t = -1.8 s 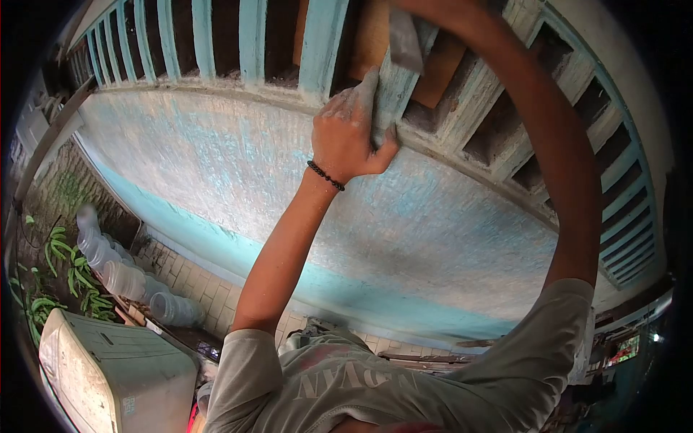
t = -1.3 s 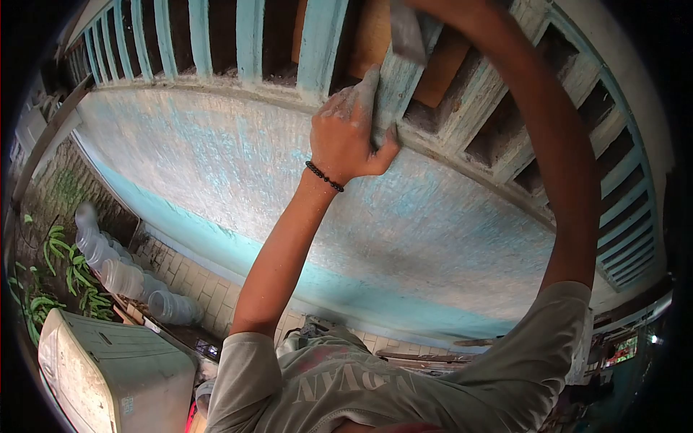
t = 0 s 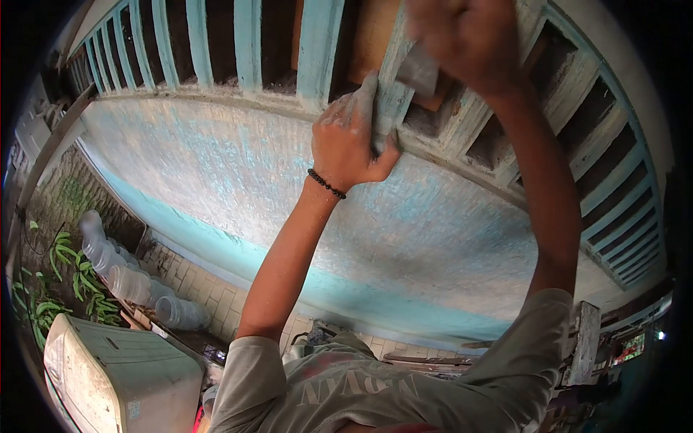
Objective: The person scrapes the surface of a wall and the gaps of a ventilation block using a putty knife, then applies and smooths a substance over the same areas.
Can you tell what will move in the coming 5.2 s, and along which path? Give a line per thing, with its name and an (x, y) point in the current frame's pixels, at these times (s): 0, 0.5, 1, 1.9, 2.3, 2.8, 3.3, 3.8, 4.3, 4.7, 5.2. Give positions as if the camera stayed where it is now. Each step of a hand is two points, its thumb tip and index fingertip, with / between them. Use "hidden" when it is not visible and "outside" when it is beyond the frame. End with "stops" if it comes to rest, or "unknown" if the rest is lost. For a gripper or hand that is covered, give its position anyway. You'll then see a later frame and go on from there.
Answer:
putty knife with yellow handle: (424, 54) (452, 41) (443, 35) (451, 40) (465, 23) (462, 28) (440, 51) (446, 50) (456, 108) (460, 266) (442, 278)
left hand: (393, 132)/(370, 75) (395, 133)/(371, 74) (395, 132)/(372, 75) (395, 133)/(371, 75) (395, 133)/(372, 74) (394, 132)/(372, 74) (396, 131)/(372, 74) (395, 132)/(372, 76) (394, 137)/(372, 79) (318, 258)/(320, 246) (329, 266)/(321, 252)
right hand: outside outside outside outside outside outside outside outside (496, 92)/(474, 85) (489, 288)/(491, 272) (447, 293)/(461, 285)

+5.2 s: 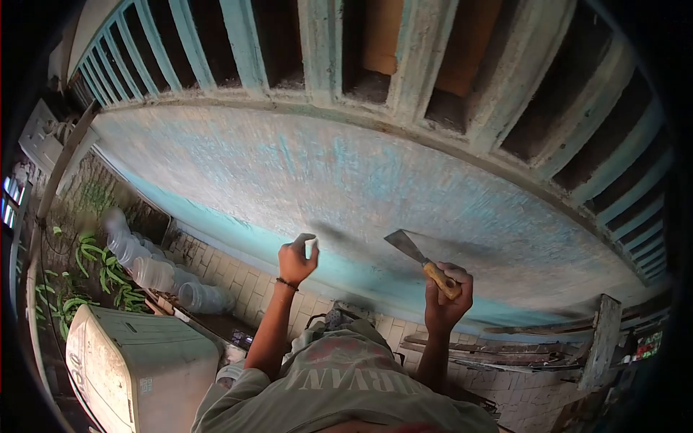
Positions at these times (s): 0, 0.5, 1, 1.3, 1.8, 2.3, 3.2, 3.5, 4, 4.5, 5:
putty knife with yellow handle: (424, 263) (459, 257) (455, 243) (486, 183) (393, 138) (406, 143) (340, 120) (331, 123) (376, 126) (386, 130) (420, 141)
left hand: (319, 247)/(312, 233) (414, 271)/(418, 238) (423, 278)/(414, 224) (386, 285)/(383, 258) (335, 283)/(328, 259) (366, 295)/(365, 271) (330, 278)/(325, 257) (333, 273)/(328, 246) (322, 267)/(310, 236) (314, 268)/(304, 239) (322, 267)/(314, 237)
right hand: (430, 279)/(446, 271) (471, 275)/(488, 273) (468, 265)/(484, 254) (504, 210)/(512, 202) (422, 157)/(422, 139) (435, 157)/(442, 145) (387, 137)/(385, 115) (373, 140)/(365, 118) (387, 130)/(408, 117) (404, 136)/(426, 128) (438, 152)/(467, 150)

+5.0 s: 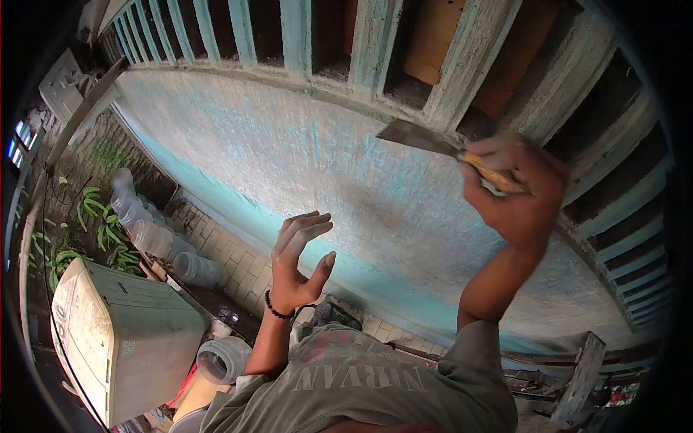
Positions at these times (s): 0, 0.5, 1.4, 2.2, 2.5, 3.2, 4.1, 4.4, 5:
putty knife with yellow handle: (453, 152) (413, 129) (309, 93) (428, 126) (423, 132) (450, 149) (389, 111) (359, 104) (343, 81)
left hand: (334, 255)/(331, 225) (335, 259)/(331, 229) (330, 269)/(326, 241) (332, 268)/(330, 240) (327, 265)/(324, 237) (338, 264)/(338, 238) (324, 273)/(320, 245) (319, 269)/(315, 240) (294, 268)/(286, 241)
right hand: (466, 165)/(493, 168) (428, 139)/(452, 136) (335, 99)/(352, 83) (443, 130)/(470, 126) (441, 137)/(468, 132) (470, 162)/(498, 159) (392, 111)/(414, 100) (372, 106)/(393, 96) (351, 79)/(371, 72)

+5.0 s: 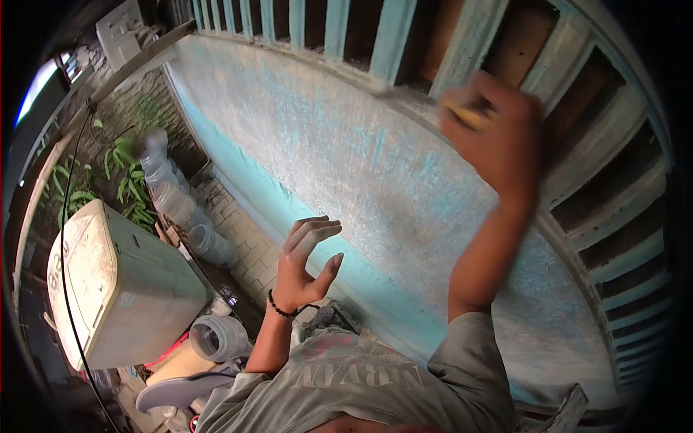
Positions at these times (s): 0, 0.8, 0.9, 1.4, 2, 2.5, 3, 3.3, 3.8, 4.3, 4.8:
putty knife with yellow handle: (435, 102) (468, 139) (449, 130) (369, 84) (304, 62) (280, 48) (261, 46) (238, 44) (234, 28) (250, 35) (246, 43)
left hand: (339, 256)/(338, 229) (365, 258)/(367, 230) (366, 258)/(367, 228) (346, 255)/(337, 221) (308, 258)/(296, 227) (284, 264)/(270, 237) (266, 262)/(250, 238) (252, 273)/(234, 252) (242, 282)/(224, 262) (252, 277)/(236, 256) (248, 284)/(232, 265)
right hand: (441, 102)/(460, 102) (477, 144)/(499, 142) (465, 137)/(487, 135) (385, 84)/(401, 77) (312, 50)/(323, 43) (288, 47)/(291, 37) (263, 39)/(263, 28) (245, 33)/(242, 27) (231, 22)/(235, 14) (244, 22)/(248, 14) (248, 38)/(250, 34)

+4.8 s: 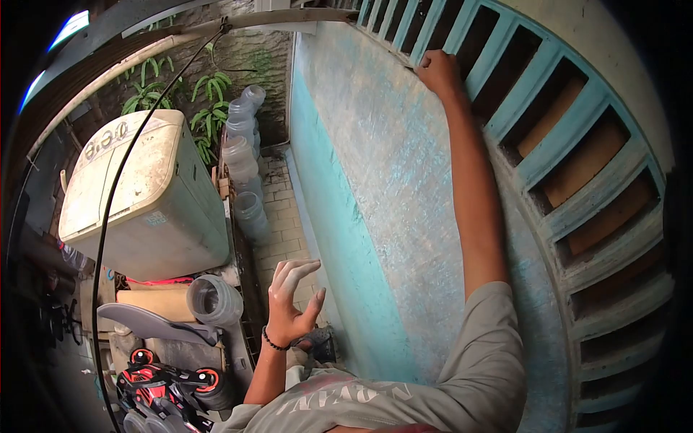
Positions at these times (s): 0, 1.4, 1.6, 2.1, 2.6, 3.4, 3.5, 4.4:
putty knife with yellow handle: (415, 69) (454, 357) (497, 394) outside outside (575, 418) (562, 419) (588, 420)
left hand: (326, 293)/(317, 266) (446, 334)/(456, 320) (486, 375)/(498, 360) (513, 382)/(525, 367) (511, 352)/(533, 345) (515, 353)/(535, 345) (514, 353)/(534, 343) (524, 375)/(551, 356)
right hand: (419, 66)/(421, 64) (459, 365)/(468, 362) (497, 405)/(506, 406) outside outside (559, 423)/(578, 417) (549, 424)/(568, 418) (574, 425)/(591, 419)

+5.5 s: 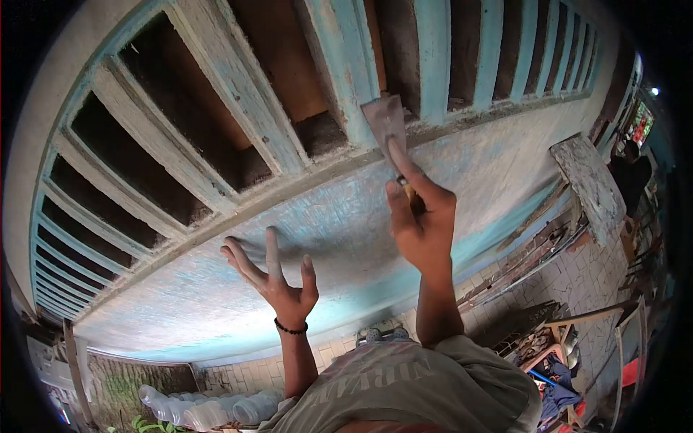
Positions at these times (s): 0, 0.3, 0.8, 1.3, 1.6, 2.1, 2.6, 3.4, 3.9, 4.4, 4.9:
putty knife with yellow handle: (395, 158) (399, 151) (397, 143) (396, 115) (394, 120) (387, 107) (359, 122) (355, 161) (347, 140) (347, 148) (339, 116)
right hand: (391, 181)/(393, 139) (401, 188)/(398, 139) (395, 170)/(395, 128) (396, 161)/(393, 114) (394, 164)/(389, 117) (388, 151)/(383, 104) (361, 156)/(358, 105) (358, 183)/(355, 136) (350, 166)/(347, 117) (352, 169)/(346, 119) (346, 145)/(338, 91)

